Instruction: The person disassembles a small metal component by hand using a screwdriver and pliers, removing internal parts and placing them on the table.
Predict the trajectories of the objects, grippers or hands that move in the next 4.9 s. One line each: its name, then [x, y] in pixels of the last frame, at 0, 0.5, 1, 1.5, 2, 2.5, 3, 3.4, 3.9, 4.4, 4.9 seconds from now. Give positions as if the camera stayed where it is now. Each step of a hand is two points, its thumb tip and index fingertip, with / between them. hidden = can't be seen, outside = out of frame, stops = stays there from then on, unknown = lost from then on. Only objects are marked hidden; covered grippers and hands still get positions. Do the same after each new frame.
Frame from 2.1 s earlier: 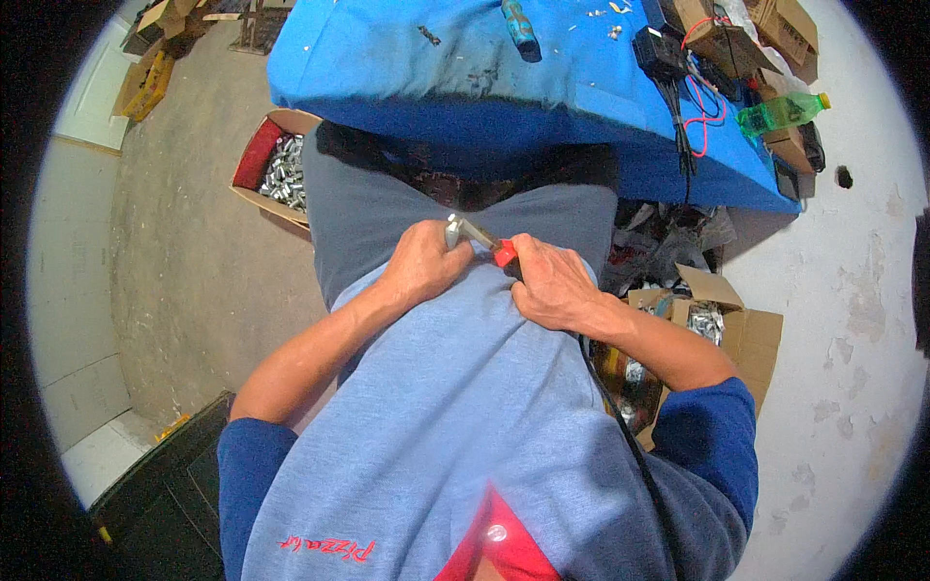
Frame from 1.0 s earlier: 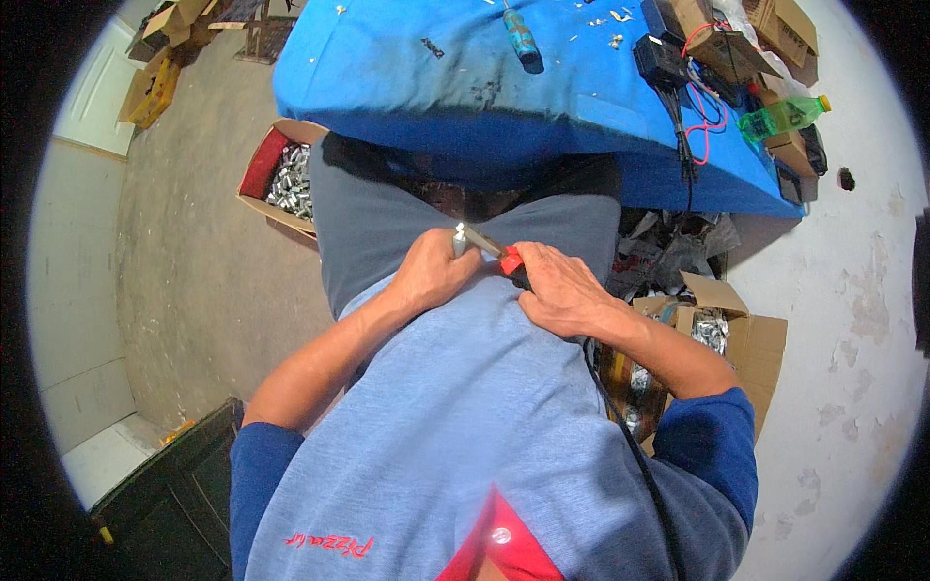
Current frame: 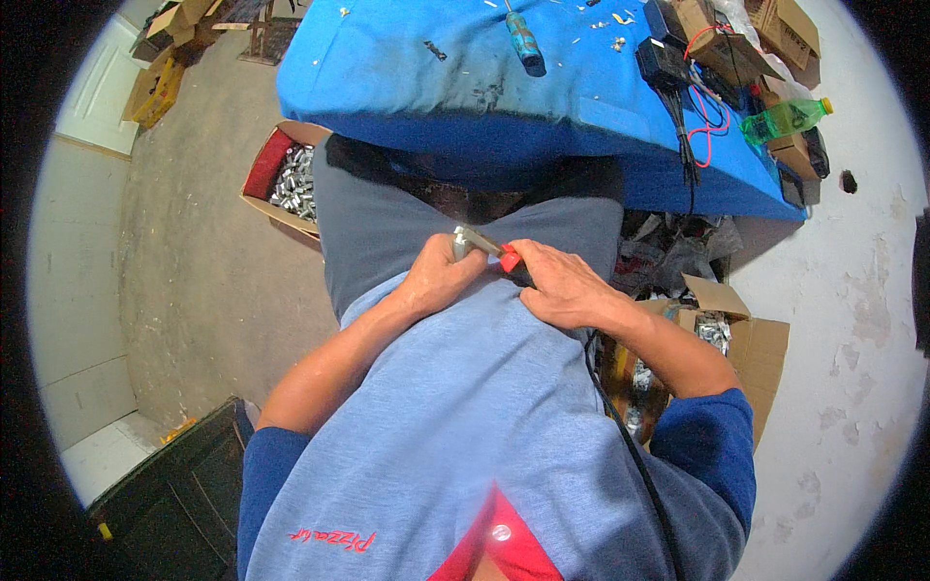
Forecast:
left hand: [481, 254]/[486, 264] [483, 259]/[493, 262] [490, 256]/[484, 271] [483, 244]/[481, 261] [478, 249]/[475, 255] [473, 248]/[465, 258] [473, 244]/[471, 257] [481, 245]/[479, 260] stops

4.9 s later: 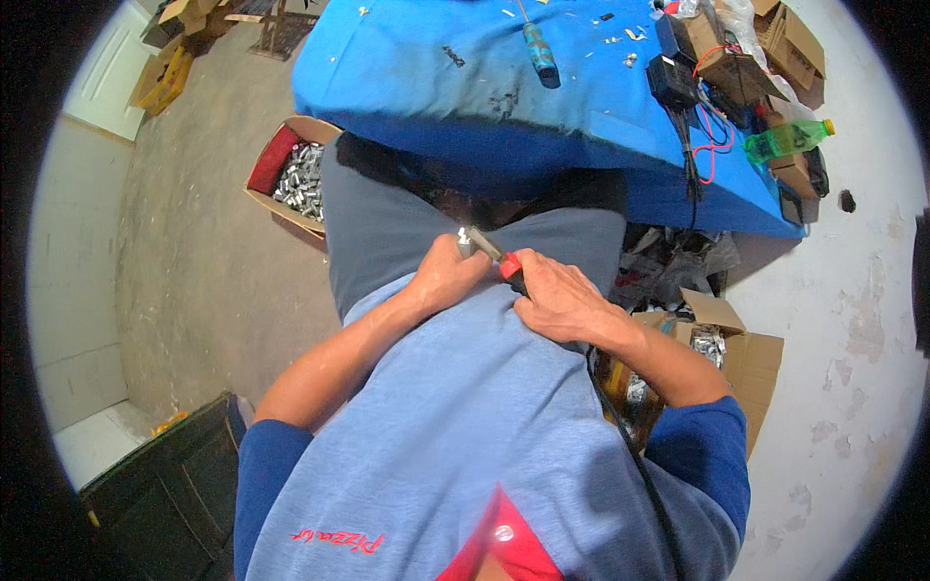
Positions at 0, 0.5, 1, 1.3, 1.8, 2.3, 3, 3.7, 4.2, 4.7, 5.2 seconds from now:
red and black pliers: [509, 264] [510, 260] [555, 198] [608, 90] [598, 90] stops
teal-handled screwdriver: [532, 32] [532, 32] [532, 32] [532, 32] [532, 32] [532, 32] [539, 35] [578, 171] [578, 180] [571, 196] [565, 203]
short silver metal component: [465, 243] [463, 241] [470, 240] [469, 241] [475, 243] [474, 225] [448, 128] [453, 157] [451, 159] [449, 153] [451, 151]
left hand: [488, 252]/[487, 263] [487, 254]/[492, 257] [495, 252]/[477, 272] [492, 247]/[471, 269] [499, 251]/[477, 272] [507, 237]/[490, 253] [482, 132]/[463, 152] [471, 158]/[466, 179] [470, 158]/[462, 176] stops
right hand: [528, 294]/[528, 274] [526, 284]/[524, 253] [562, 230]/[560, 205] [606, 109]/[626, 108] [511, 216]/[505, 196] [502, 188]/[502, 182] [551, 52]/[550, 46] [621, 203]/[616, 180] [625, 200]/[613, 190] [617, 204]/[601, 205] [604, 226]/[594, 212]

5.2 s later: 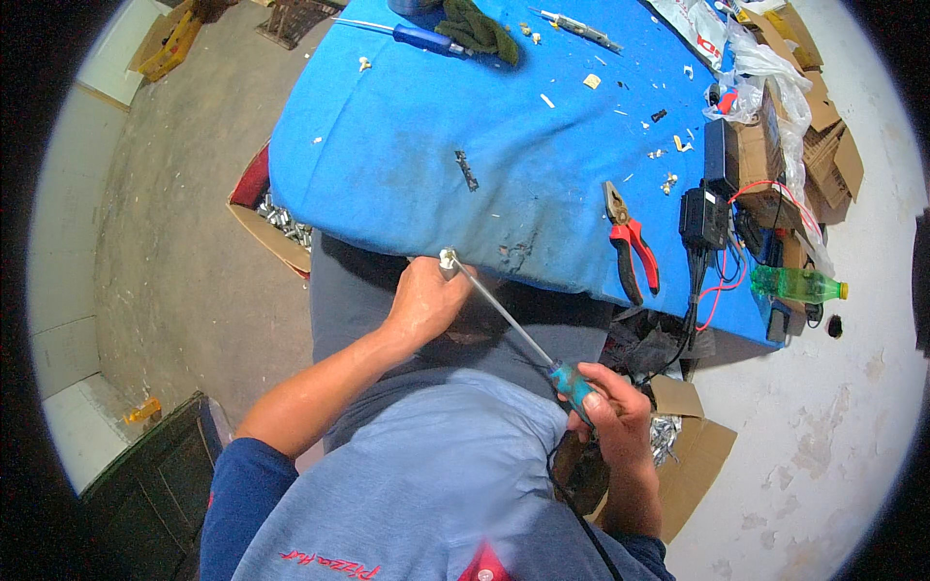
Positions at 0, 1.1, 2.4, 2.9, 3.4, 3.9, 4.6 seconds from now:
red and black pliers: [625, 232] [625, 232] [624, 228] [641, 326] [520, 399] [502, 402] [498, 405]
teal-handled screwdriver: [555, 367] [564, 338] [552, 129] stops
short silver metal component: [448, 263] [439, 260] [443, 296] [439, 341] [454, 367] [457, 371] [455, 376]
left hand: [469, 271]/[457, 286] [459, 268]/[449, 282] [483, 312]/[457, 331] [479, 353]/[457, 369] [486, 378]/[472, 392] [478, 384]/[472, 388] [474, 389]/[472, 393]
right hand: [586, 398]/[582, 367] [603, 355]/[589, 336] [604, 248]/[645, 227] [659, 336]/[609, 309] [518, 419]/[524, 368] [507, 420]/[515, 373] [505, 419]/[504, 384]

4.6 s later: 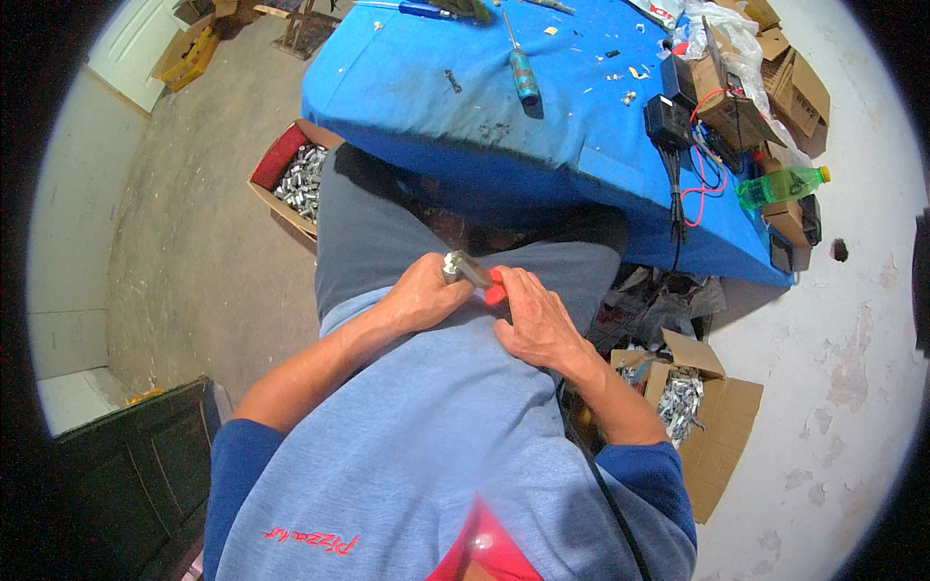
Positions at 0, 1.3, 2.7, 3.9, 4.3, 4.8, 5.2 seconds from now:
red and black pliers: [493, 289] [517, 274] [517, 250] [600, 91] stops
long metal component with white plastic insert: [552, 4] [552, 4] [552, 4] [552, 4] [552, 4] [540, 8] [535, 18]
left hand: [469, 280]/[468, 289] [482, 279]/[463, 300] [237, 111]/[253, 124] [425, 209]/[419, 223] [439, 220]/[435, 214] [438, 220]/[434, 207] [441, 225]/[441, 208]
right hand: [503, 317]/[499, 275] [507, 308]/[499, 277] [506, 266]/[503, 250] [594, 101]/[617, 105] [585, 28]/[589, 26] [557, 17]/[557, 9] [556, 38]/[556, 30]

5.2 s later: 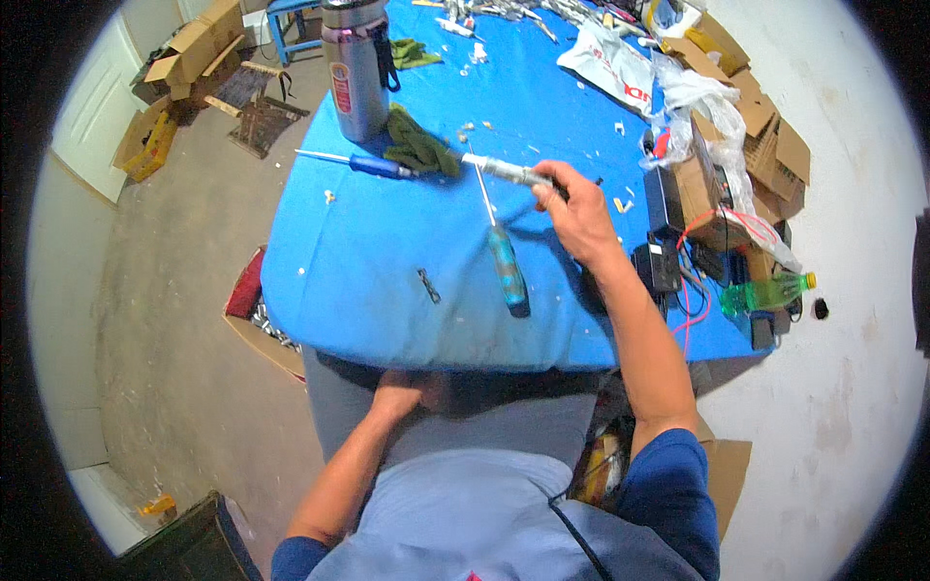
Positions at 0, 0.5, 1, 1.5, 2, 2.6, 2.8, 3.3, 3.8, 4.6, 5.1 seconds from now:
teal-handled screwdriver: [497, 232] [497, 232] [497, 232] [496, 229] [559, 296] [580, 404] [578, 402] [578, 405] [582, 404] [583, 388] [578, 382]
long metal component with white plastic insert: [511, 171] [504, 378] [476, 364] [454, 328] [467, 331] [470, 326] [470, 325] [470, 323] [470, 323] [466, 320] [457, 317]
left hand: [429, 379]/[426, 356] [430, 378]/[442, 405] [451, 375]/[454, 414] [450, 360]/[438, 375] [466, 366]/[454, 384] [466, 361]/[455, 392] [462, 357]/[452, 393] [466, 356]/[453, 391] [466, 358]/[462, 389] [468, 360]/[460, 392] [453, 351]/[443, 392]
right hand: [536, 194]/[535, 178] [540, 370]/[533, 351] [506, 356]/[498, 343] [491, 278]/[506, 244] [587, 327]/[581, 302] [601, 433]/[604, 407] [599, 435]/[602, 410] [605, 434]/[602, 409] [607, 433]/[601, 409] [615, 419]/[605, 391] [605, 410]/[601, 386]

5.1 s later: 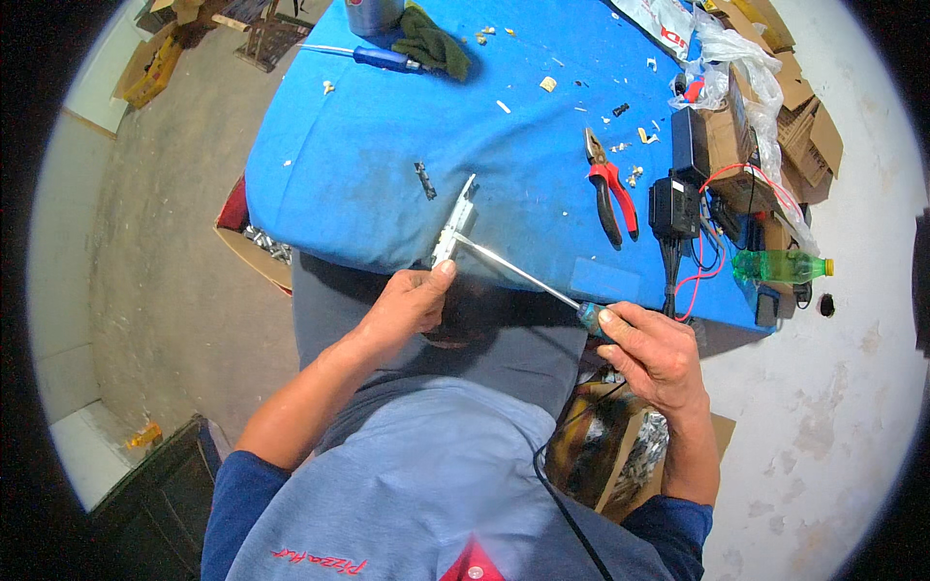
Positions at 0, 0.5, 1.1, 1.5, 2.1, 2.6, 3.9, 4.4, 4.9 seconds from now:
teal-handled screwdriver: [581, 309] [562, 301] [589, 323] [576, 322] [578, 313] [578, 306] [535, 317] [524, 326] [548, 305]
long metal component with white plastic insert: [455, 224] [458, 219] [459, 224] [461, 220] [460, 218] [458, 216] [438, 206] stops
left hand: [446, 261]/[431, 306] [429, 242]/[413, 295] [433, 259]/[433, 287] [438, 241]/[419, 302] [440, 246]/[424, 305] [444, 246]/[427, 304] [433, 236]/[417, 295] [438, 240]/[424, 301] [438, 238]/[428, 304]
right hand: [606, 348]/[606, 318] [590, 335]/[582, 305] [611, 352]/[609, 327] [598, 353]/[598, 325] [603, 346]/[597, 315] [604, 345]/[597, 309] [558, 351]/[554, 321] [537, 352]/[531, 320] [563, 328]/[550, 302]

